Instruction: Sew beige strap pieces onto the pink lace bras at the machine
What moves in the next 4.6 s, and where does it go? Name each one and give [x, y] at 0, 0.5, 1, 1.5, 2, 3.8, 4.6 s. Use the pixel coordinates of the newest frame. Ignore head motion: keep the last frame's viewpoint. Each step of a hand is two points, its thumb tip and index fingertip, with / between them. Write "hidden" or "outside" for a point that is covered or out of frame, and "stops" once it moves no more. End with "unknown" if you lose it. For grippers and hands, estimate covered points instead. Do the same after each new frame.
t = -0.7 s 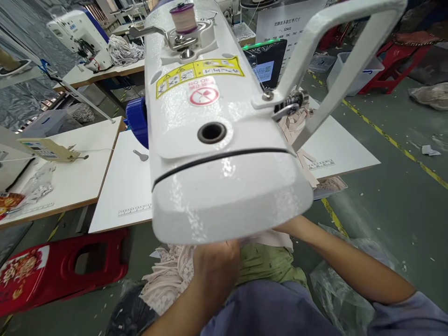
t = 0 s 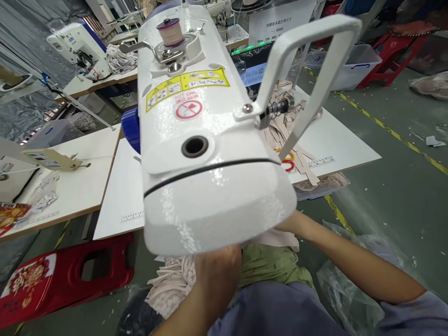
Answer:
pink lace bra with beige strap: [273, 241] [272, 241] [263, 246] [246, 273] [236, 267] [253, 260] [248, 261]
red and yellow handled scissors: [286, 161] [286, 161] hidden hidden hidden [296, 228] [268, 267]
left hand: [232, 236]/[236, 222] [226, 236]/[230, 224] [234, 245]/[235, 241] [212, 277]/[223, 274] [211, 252]/[208, 256] [226, 242]/[234, 247] [227, 239]/[227, 253]
right hand: [244, 209]/[227, 201] [240, 210]/[225, 201] [255, 231]/[258, 235] [221, 289]/[226, 280] [221, 248]/[224, 247] [297, 226]/[290, 214] [276, 270]/[264, 254]

